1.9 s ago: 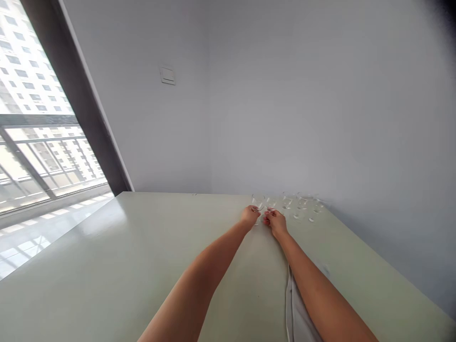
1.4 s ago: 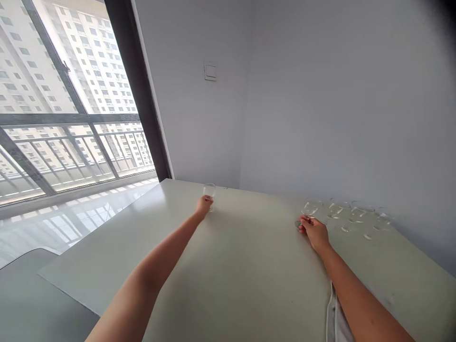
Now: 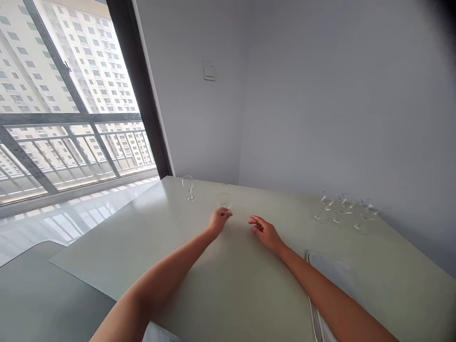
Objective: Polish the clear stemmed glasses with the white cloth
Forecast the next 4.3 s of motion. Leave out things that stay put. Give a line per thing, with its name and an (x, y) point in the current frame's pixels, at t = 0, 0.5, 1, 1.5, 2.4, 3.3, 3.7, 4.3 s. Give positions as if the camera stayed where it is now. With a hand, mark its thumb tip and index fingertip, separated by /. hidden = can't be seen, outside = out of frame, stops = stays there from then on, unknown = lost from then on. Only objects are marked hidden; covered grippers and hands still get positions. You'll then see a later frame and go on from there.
clear stemmed glass: (224, 203) (184, 197) (178, 195) stops
clear stemmed glass: (326, 205) (326, 205) (326, 205) (325, 205) (215, 217) (171, 202) stops
clear stemmed glass: (346, 208) (346, 208) (346, 208) (346, 208) (346, 208) (346, 208) (349, 211) (260, 218)
left hand: (231, 214)/(231, 215) (192, 200)/(189, 201) (189, 201)/(185, 201) (180, 206)/(177, 201) (220, 222)/(219, 221) (178, 210)/(174, 209) (173, 214)/(164, 206) (225, 232)/(224, 225)
right hand: (254, 228)/(250, 217) (257, 224)/(253, 220) (265, 221)/(263, 218) (318, 212)/(323, 208) (250, 239)/(245, 225) (332, 228)/(334, 222) (334, 208)/(334, 209) (253, 234)/(253, 217)

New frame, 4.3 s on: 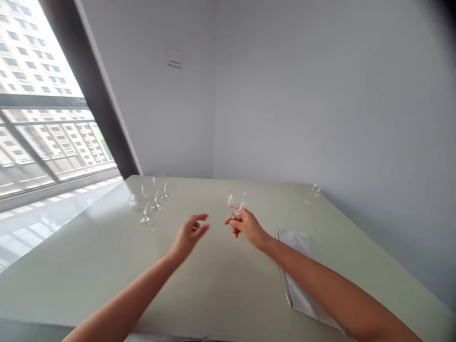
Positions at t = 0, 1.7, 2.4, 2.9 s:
clear stemmed glass: (237, 206) hidden (122, 224) (122, 224)
clear stemmed glass: (314, 192) (311, 192) (229, 229) (144, 251)
right hand: (232, 222)/(231, 207) (303, 193)/(303, 193) (224, 245)/(221, 226) (224, 262)/(215, 239)

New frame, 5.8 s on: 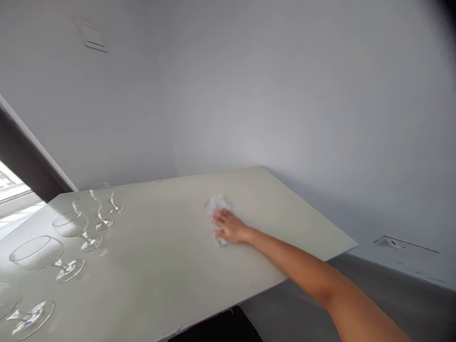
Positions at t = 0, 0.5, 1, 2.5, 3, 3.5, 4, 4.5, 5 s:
clear stemmed glass: (105, 197) (105, 197) (105, 197) hidden (154, 196) (178, 204) (197, 222) (187, 205) (192, 216)
white cloth: (221, 217) (280, 234) (267, 202) (168, 271) (186, 261) (208, 214) (191, 216) (211, 205) (197, 232)
right hand: (215, 234)/(213, 219) (280, 246)/(273, 233) (259, 208)/(260, 201) (181, 285)/(181, 287) (183, 279)/(179, 272) (211, 198)/(213, 198) (205, 212)/(194, 211) (216, 188)/(220, 193) (196, 223)/(190, 218)

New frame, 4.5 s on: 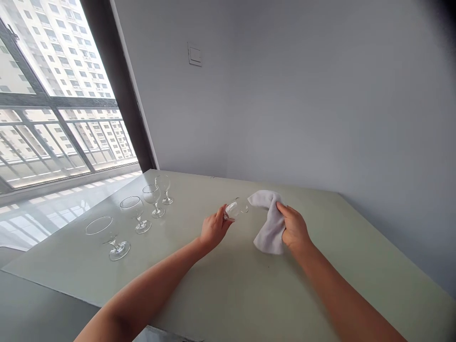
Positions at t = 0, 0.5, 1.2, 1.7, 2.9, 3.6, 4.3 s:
clear stemmed glass: (235, 209) (237, 222) (243, 230) (256, 248) (266, 253) (256, 256) (267, 253)
white cloth: (269, 222) (250, 249) (245, 255) (260, 270) (268, 283) (280, 253) (265, 246)
left hand: (230, 219)/(226, 208) (231, 223)/(235, 213) (236, 231)/(240, 215) (245, 244)/(244, 244) (250, 250)/(246, 246) (246, 249)/(250, 267) (248, 252)/(248, 257)
right hand: (275, 203)/(278, 210) (245, 234)/(238, 225) (245, 244)/(245, 243) (259, 262)/(256, 258) (272, 255)/(264, 250) (296, 254)/(271, 251) (266, 228)/(261, 240)

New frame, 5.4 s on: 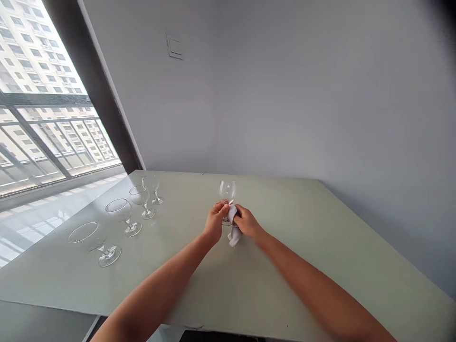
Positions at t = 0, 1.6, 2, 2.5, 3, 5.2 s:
clear stemmed glass: (227, 198) (319, 188) stops
clear stemmed glass: (152, 188) (152, 188) (152, 188) (152, 188) (155, 190) (260, 216)
white cloth: (234, 225) (243, 238) (243, 239) (237, 241) (242, 236) (259, 241)
left hand: (229, 205)/(232, 205) (236, 219)/(237, 215) (234, 220)/(235, 214) (171, 196)/(156, 197) (163, 191)/(159, 189) (245, 240)/(252, 223)
right hand: (233, 213)/(230, 213) (309, 199)/(309, 202) (297, 201)/(297, 201) (239, 250)/(229, 242) (248, 242)/(240, 243) unknown

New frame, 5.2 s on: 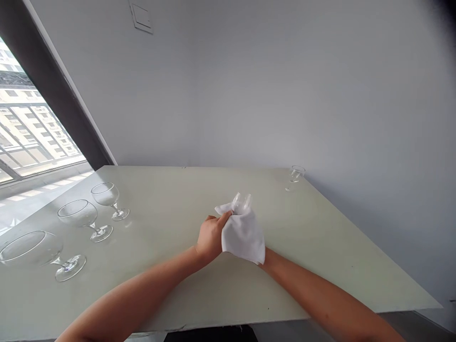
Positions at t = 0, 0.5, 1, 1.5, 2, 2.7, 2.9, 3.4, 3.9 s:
clear stemmed glass: (242, 208) (252, 204) (220, 201) (229, 209) (225, 203) (228, 214) (226, 212) (220, 217) (220, 219)
white cloth: (242, 233) (248, 231) (240, 237) (232, 243) (240, 203) (235, 238) (235, 218) (228, 234) (227, 238)
left hand: (227, 233)/(234, 216) (226, 215)/(233, 211) (230, 210)/(228, 209) (229, 218)/(227, 211) (216, 209)/(216, 201) (211, 214)/(221, 208) (216, 216)/(221, 209) (211, 223)/(211, 220) (208, 224)/(213, 218)

